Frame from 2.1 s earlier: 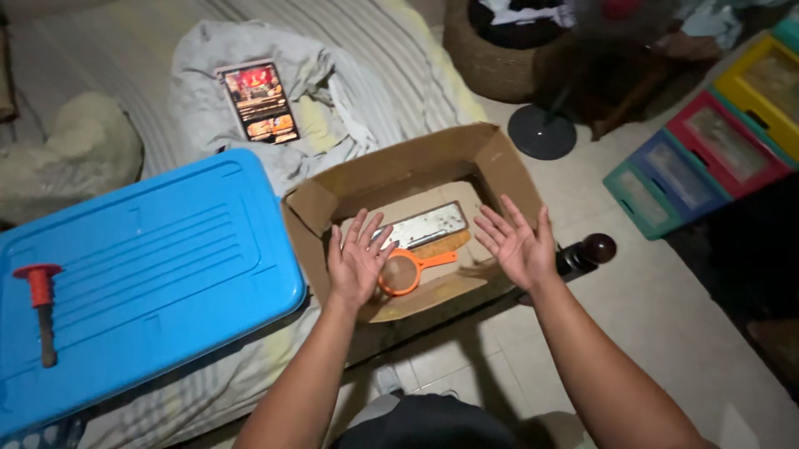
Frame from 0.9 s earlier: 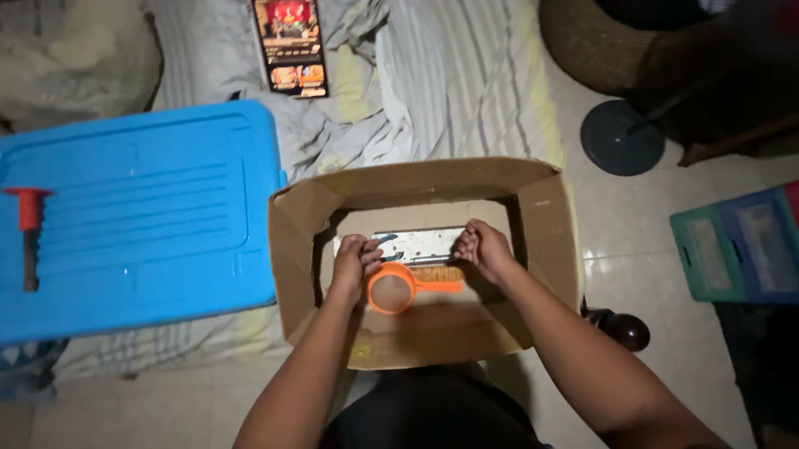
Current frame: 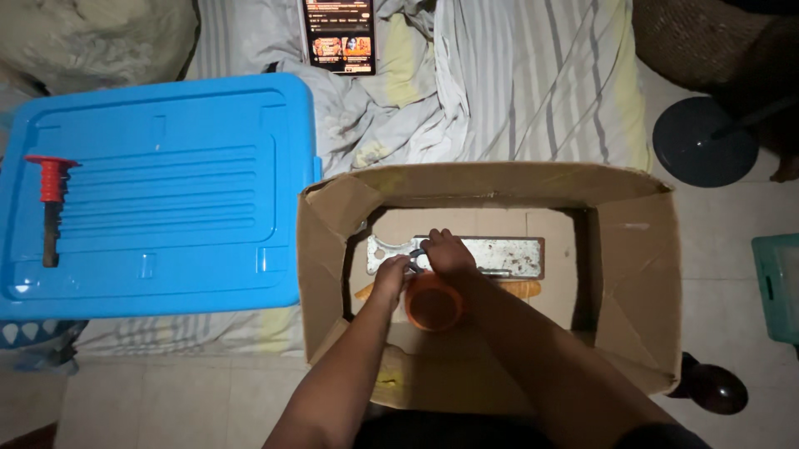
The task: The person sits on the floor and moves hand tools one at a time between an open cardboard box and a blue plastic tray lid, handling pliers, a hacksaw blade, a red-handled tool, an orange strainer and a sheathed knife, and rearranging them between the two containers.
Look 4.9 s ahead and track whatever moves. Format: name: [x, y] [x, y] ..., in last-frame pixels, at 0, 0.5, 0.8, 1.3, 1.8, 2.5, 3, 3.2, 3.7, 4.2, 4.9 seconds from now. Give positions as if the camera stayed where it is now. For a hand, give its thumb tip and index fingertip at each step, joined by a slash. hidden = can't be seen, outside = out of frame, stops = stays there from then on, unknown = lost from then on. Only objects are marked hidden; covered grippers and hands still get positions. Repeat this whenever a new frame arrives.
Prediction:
small pliers with blue and black handles: [418, 254] [450, 237] [499, 264] [545, 270] [544, 271] [484, 297] [402, 319] [383, 324] [388, 358] [378, 337] [437, 328]
left hand: [406, 259]/[411, 261] [434, 252]/[429, 236] [496, 284]/[505, 272] [543, 288]/[541, 275] [553, 291]/[551, 272] [488, 339]/[496, 296] [381, 359]/[397, 317] [363, 351]/[386, 320] [360, 367]/[396, 369] [351, 354]/[379, 347] [414, 368]/[422, 356]
right hand: [433, 256]/[426, 251] [472, 248]/[469, 241] [527, 289]/[527, 275] [573, 323]/[580, 283] [579, 321]/[576, 283] [482, 360]/[510, 293] [378, 389]/[404, 338] [357, 413]/[380, 355] outside/[375, 384] [356, 433]/[375, 363] [443, 375]/[435, 362]

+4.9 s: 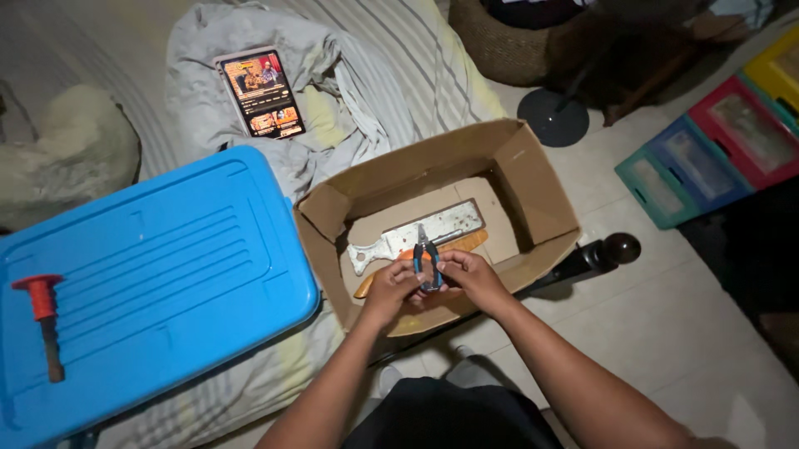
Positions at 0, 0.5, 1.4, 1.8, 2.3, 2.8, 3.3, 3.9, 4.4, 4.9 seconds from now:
small pliers with blue and black handles: [426, 259] [446, 253] [315, 351] [231, 404] [173, 395] [145, 348] [129, 333] [93, 320] [89, 323] [71, 318]
left hand: [420, 275]/[422, 269] [456, 265]/[457, 260] [314, 391]/[307, 378] outside/[196, 448] [130, 448]/[131, 431] [97, 380]/[98, 368] [68, 361]/[58, 346] [35, 373]/[30, 342] [23, 384]/[21, 345] [9, 369]/outside
right hand: [441, 265]/[433, 265] [478, 259]/[467, 253] [333, 375]/[322, 368] [218, 445]/[212, 435] [129, 422]/[125, 411] [93, 366]/[87, 349] [87, 343]/[91, 330] [30, 344]/[22, 315] [19, 349]/[21, 317] [27, 332]/[41, 309]

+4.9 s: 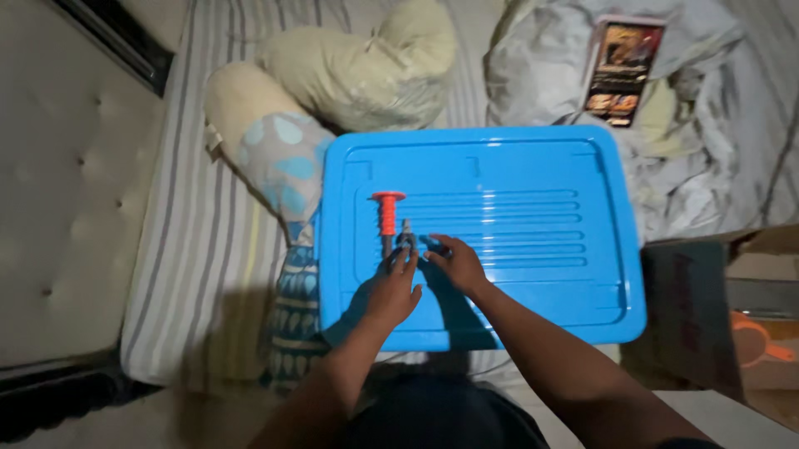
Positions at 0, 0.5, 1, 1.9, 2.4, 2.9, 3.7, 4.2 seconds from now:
left hand: [418, 290]/[413, 253] [624, 311]/[630, 261] [568, 237]/[581, 218] [673, 314]/[706, 326] [776, 372]/outside outside outside outside
right hand: [428, 257]/[433, 236] [594, 237]/[535, 240] [653, 321]/[635, 265] [666, 406]/[699, 349] outside outside outside outside

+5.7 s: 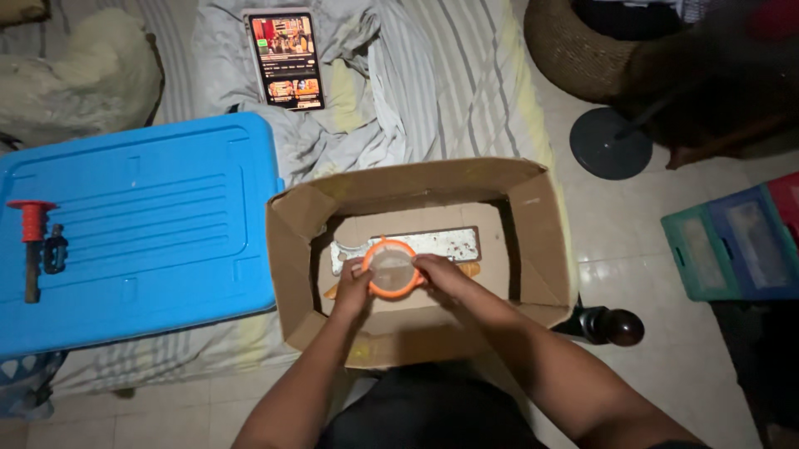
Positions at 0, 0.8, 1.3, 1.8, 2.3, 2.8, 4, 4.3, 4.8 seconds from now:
orange plastic strainer: [395, 269] [418, 242] [408, 204] [390, 187] [372, 180] [396, 186] [409, 209] [332, 237] [188, 330]
left hand: [371, 271]/[365, 262] [358, 256]/[379, 265] [379, 253]/[381, 266] [367, 243]/[374, 245] [371, 231]/[380, 218] [391, 230]/[398, 225] [407, 266]/[410, 258] [337, 299]/[340, 286] [189, 405]/[198, 384]
right hand: [413, 259]/[411, 270] [440, 277]/[435, 273] [408, 245]/[405, 247] [387, 229]/[378, 220] [379, 222]/[374, 217] [399, 232]/[392, 233] [418, 266]/[406, 260] [350, 297]/[345, 290] [199, 410]/[196, 397]

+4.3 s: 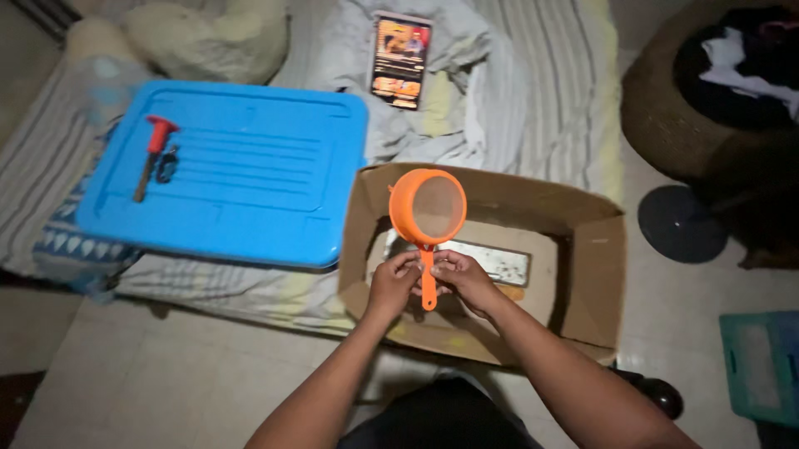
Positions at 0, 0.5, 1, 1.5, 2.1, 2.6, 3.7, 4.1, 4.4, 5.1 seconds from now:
orange plastic strainer: [428, 212] [310, 242] [243, 250] [239, 200] [263, 164] [238, 161] [217, 139] [210, 132] stops
left hand: [421, 265]/[424, 256] [267, 313]/[277, 301] [198, 334]/[207, 317] [202, 265]/[208, 256] [217, 212]/[224, 206] [189, 196]/[196, 193] [151, 187]/[164, 167] [144, 172]/[151, 143] [97, 134]/[112, 108] [224, 168]/[263, 171]
right hand: [433, 268]/[428, 261] [276, 320]/[275, 309] [208, 323]/[208, 315] [204, 246]/[207, 240] [211, 205]/[220, 188] [173, 188]/[185, 174] [153, 163]/[153, 142] [150, 165]/[151, 139] [142, 134]/[126, 131] [158, 171]/[177, 146]

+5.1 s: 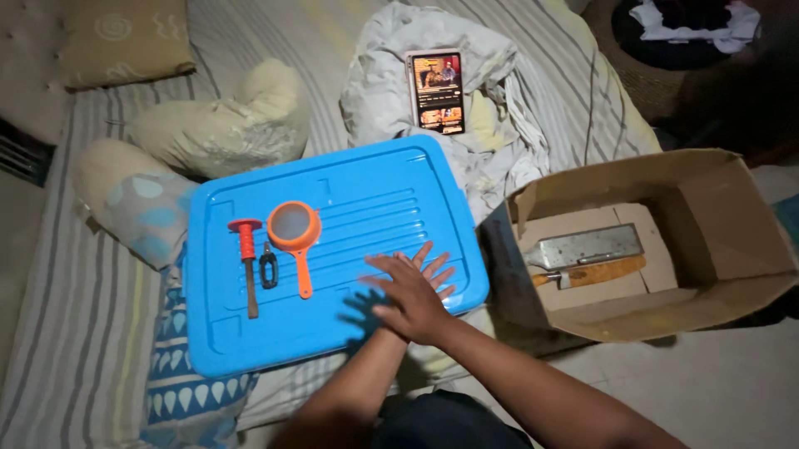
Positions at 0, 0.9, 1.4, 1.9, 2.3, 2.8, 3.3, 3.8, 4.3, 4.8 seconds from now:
left hand: [397, 262]/[427, 252] [482, 349]/[491, 298] [481, 351]/[508, 329] [633, 420]/[667, 426] [685, 387]/[700, 388] [668, 260]/[705, 263] [709, 235]/[703, 215] [687, 246]/[683, 225] [638, 272]/[623, 273] [650, 270]/[632, 269]
right hand: [392, 288]/[383, 255] [490, 287]/[457, 266] [476, 381]/[497, 335] outside/[668, 413] outside/[722, 418] outside [757, 248]/[757, 225] [732, 239]/[726, 220] [658, 267]/[650, 267] [646, 258]/[645, 266]

